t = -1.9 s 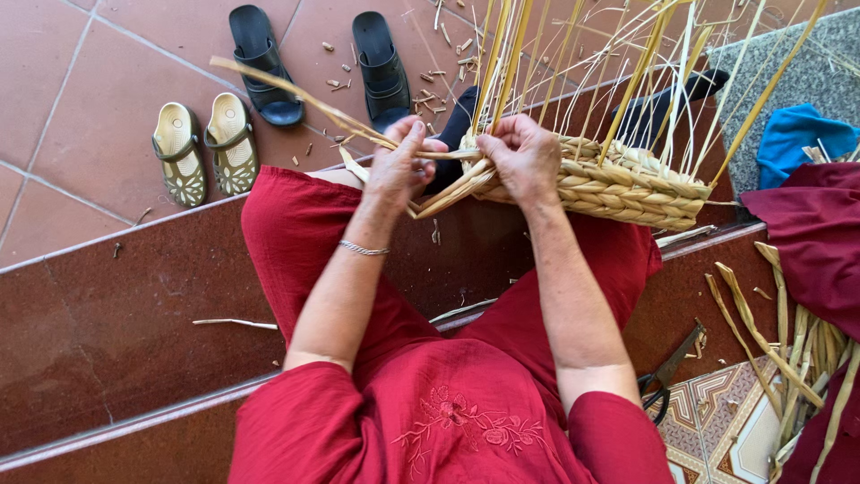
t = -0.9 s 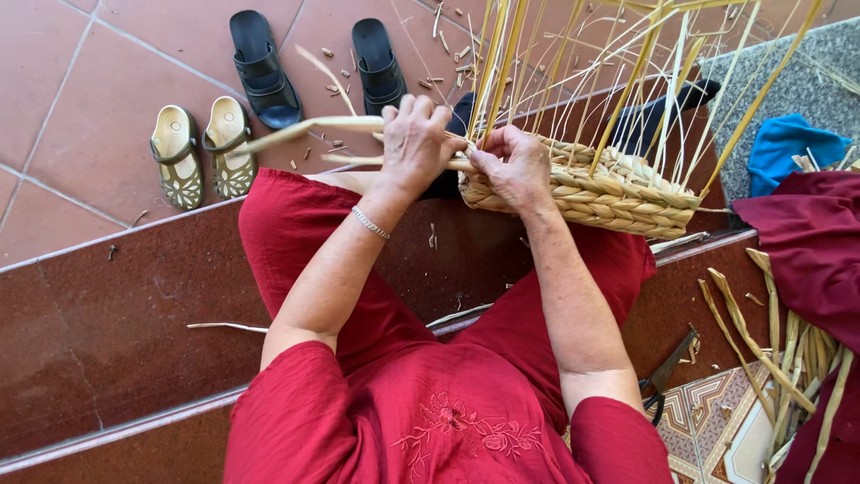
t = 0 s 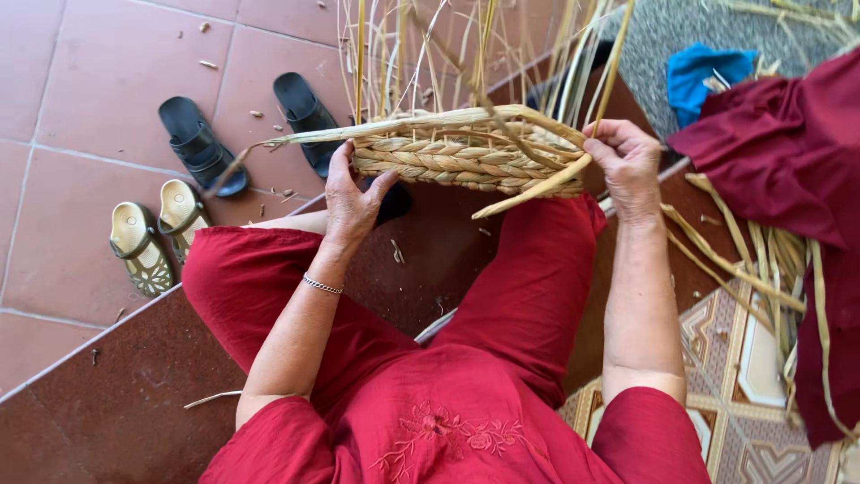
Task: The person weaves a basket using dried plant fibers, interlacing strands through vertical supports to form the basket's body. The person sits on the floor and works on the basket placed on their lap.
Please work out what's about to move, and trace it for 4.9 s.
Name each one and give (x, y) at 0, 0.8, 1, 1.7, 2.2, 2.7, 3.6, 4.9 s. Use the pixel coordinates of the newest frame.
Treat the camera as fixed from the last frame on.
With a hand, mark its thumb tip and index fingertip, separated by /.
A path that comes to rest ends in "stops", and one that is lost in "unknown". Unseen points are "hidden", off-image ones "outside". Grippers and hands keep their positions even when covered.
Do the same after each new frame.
left hand: (392, 174)/(352, 140) (479, 197)/(490, 182) (523, 197)/(537, 181) (502, 171)/(517, 186) (484, 190)/(478, 185) (529, 232)/(523, 188) (513, 167)/(519, 170) (490, 231)/(493, 199)
right hand: (586, 141)/(588, 130) (563, 178)/(565, 172) (571, 171)/(569, 166) (558, 174)/(557, 169) (551, 166)/(553, 174) (555, 151)/(551, 141) (548, 176)/(546, 165) (537, 158)/(527, 153)

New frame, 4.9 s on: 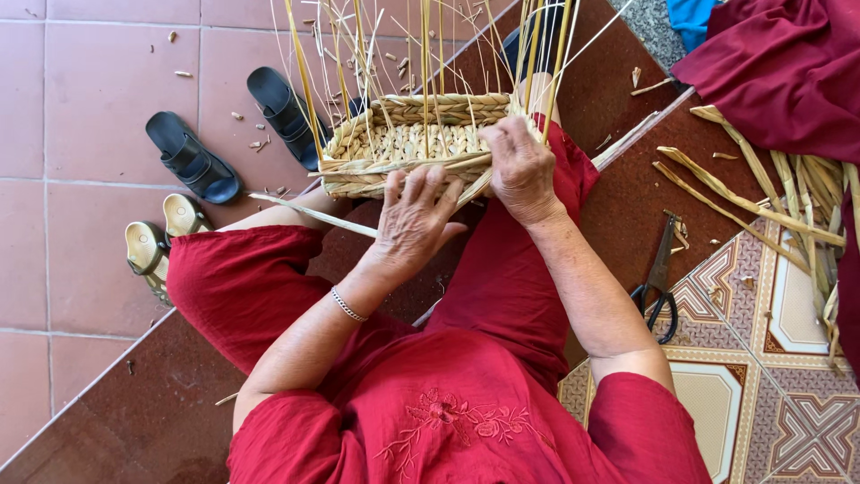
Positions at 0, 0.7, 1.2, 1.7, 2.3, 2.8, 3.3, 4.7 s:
woven rectangular basket with upright supports: (427, 145) (422, 147) (421, 150) (420, 146) (423, 141) (429, 146) (429, 146) (463, 132)
left hand: (455, 217)/(451, 183) (484, 137)/(468, 137) (475, 189)/(475, 174) (412, 178)/(405, 177) (424, 175)/(427, 165) (441, 135)/(433, 114) (466, 181)/(459, 155) (427, 144)/(421, 137)
right hand: (496, 131)/(484, 127) (494, 155)/(490, 148) (480, 148)/(480, 150) (479, 139)/(485, 147) (464, 164)/(458, 146) (471, 149)/(467, 143) (459, 155)/(458, 152) (695, 155)/(697, 147)

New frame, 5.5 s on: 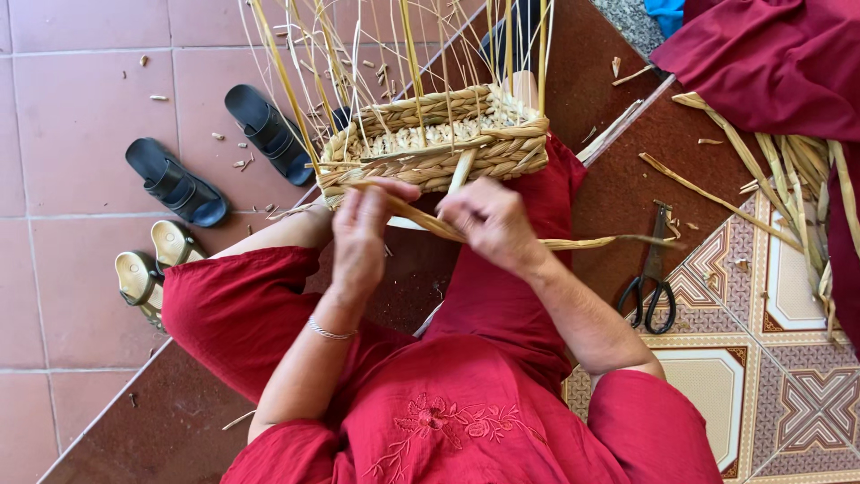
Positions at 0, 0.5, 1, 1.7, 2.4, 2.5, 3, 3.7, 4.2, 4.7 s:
woven rectangular basket with upright supports: (433, 145) (410, 153) (425, 148) (423, 146) (420, 147) (419, 147) (417, 151) (427, 150) stops
thick dried fiber strand: (504, 239) (409, 289) (346, 232) (274, 167) (281, 215) (215, 210) (361, 101) (365, 100) (312, 190) (241, 185)
left hand: (382, 192)/(401, 187) (343, 185)/(361, 176) unknown
right hand: (453, 203)/(455, 196) (480, 152)/(474, 133) (452, 147)/(455, 142) (454, 153)/(461, 150) (443, 142)/(429, 136) (450, 141)/(434, 131) (434, 148)/(433, 134) (416, 142)/(427, 141) (431, 143)/(435, 130) (495, 194)/(483, 135)

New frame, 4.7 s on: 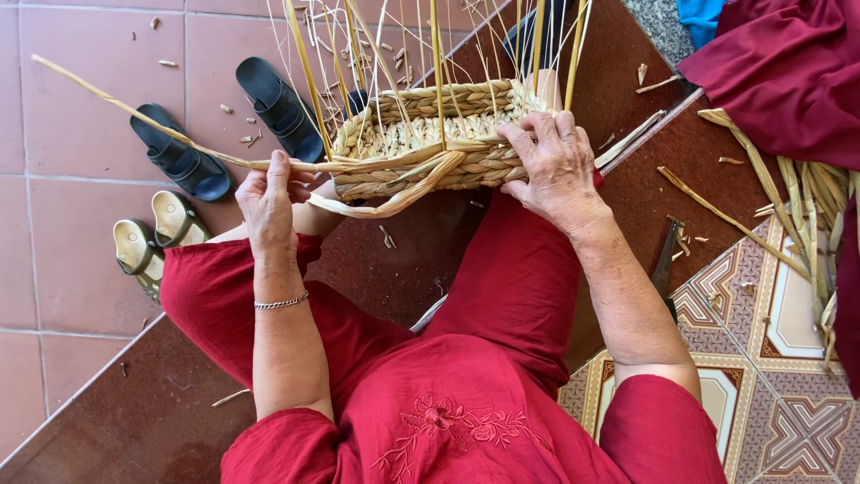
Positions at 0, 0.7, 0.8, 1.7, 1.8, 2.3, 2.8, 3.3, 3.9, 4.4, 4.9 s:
thick dried fiber strand: (255, 164) (248, 169) (243, 172) (315, 208) (307, 206) (333, 241) hidden hidden hidden hidden hidden
left hand: (276, 154)/(296, 166) (367, 192)/(351, 182) (407, 211)/(383, 177) (430, 135)/(418, 137) (425, 129)/(414, 133) (429, 199)/(436, 172) (393, 165)/(370, 128) (288, 148)/(268, 130) (416, 165)/(405, 164) (404, 205)/(390, 195) (409, 162)/(411, 148)
right hand: (509, 192)/(503, 131) (466, 156)/(457, 137) (454, 162)/(434, 134) (449, 149)/(445, 140) (449, 149)/(446, 140) (435, 150)/(432, 147) (421, 155)/(430, 158) (441, 129)/(440, 128) (436, 146)/(450, 148) (428, 133)/(421, 131) (436, 147)/(433, 139)

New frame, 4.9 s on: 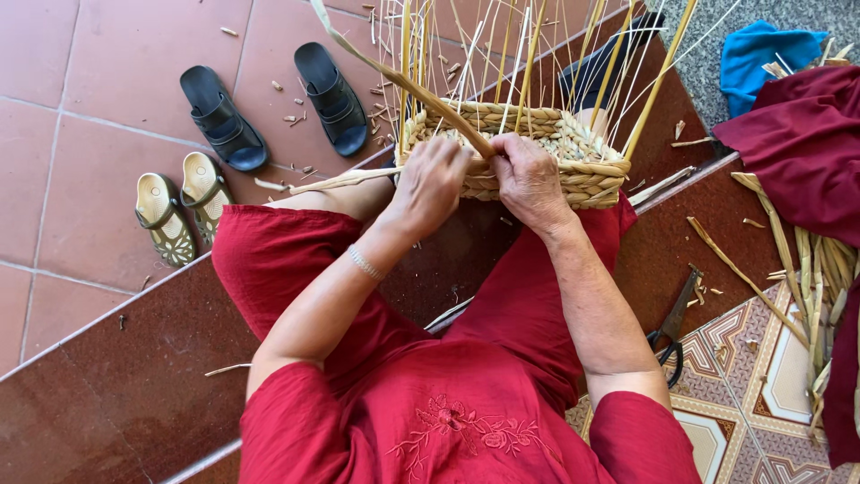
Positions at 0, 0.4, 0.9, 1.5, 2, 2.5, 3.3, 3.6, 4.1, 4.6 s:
left hand: (464, 162)/(470, 149) (460, 136)/(464, 147) (463, 183)/(460, 156) (433, 200)/(422, 178) (419, 151)/(425, 137) (454, 119)/(450, 125) (410, 166)/(405, 157) (414, 208)/(410, 153) (430, 131)/(434, 130) (427, 150)/(427, 152)
right hand: (492, 153)/(491, 145) (489, 148)/(490, 143) (483, 154)/(481, 155) (478, 141)/(483, 126) (475, 155)/(474, 149) (481, 151)/(481, 149) (465, 140)/(470, 148) (455, 135)/(452, 125) (454, 146)/(452, 142) (453, 137)/(454, 135)

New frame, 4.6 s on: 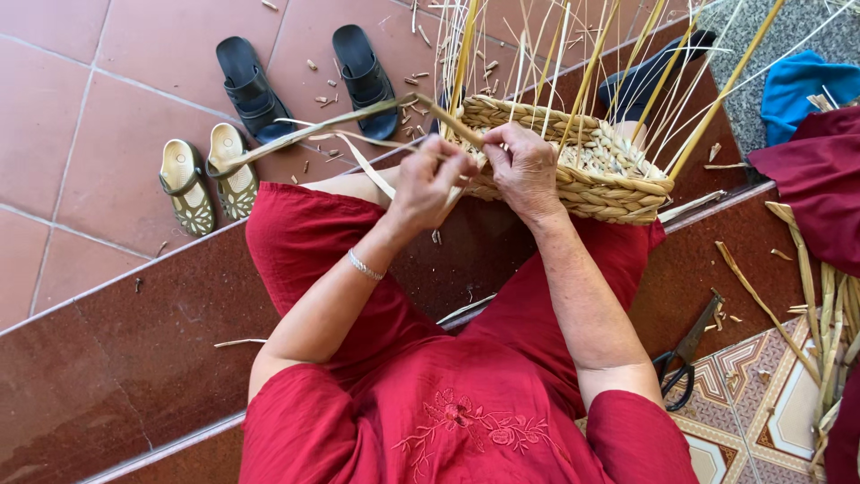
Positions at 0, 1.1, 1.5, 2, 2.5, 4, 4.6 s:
woven rectangular basket with upright supports: (554, 159) (550, 161) (563, 160) (561, 163) (590, 172) (564, 148) (565, 160)
thin dried fiber strand: (769, 312) (769, 312) (769, 312) (808, 325) (852, 359) (420, 180) (404, 195)
left hand: (461, 152)/(461, 155) (446, 156)/(437, 162) (459, 172)/(453, 179) (436, 169)/(435, 174) (468, 179)/(464, 164) (486, 167)/(476, 148) (443, 245)/(427, 233)
right hand: (487, 142)/(488, 141) (672, 183)/(696, 173) (678, 150)/(697, 135) (750, 269)/(752, 264) (729, 265)/(741, 271) (501, 166)/(505, 165) (487, 149)/(477, 149)

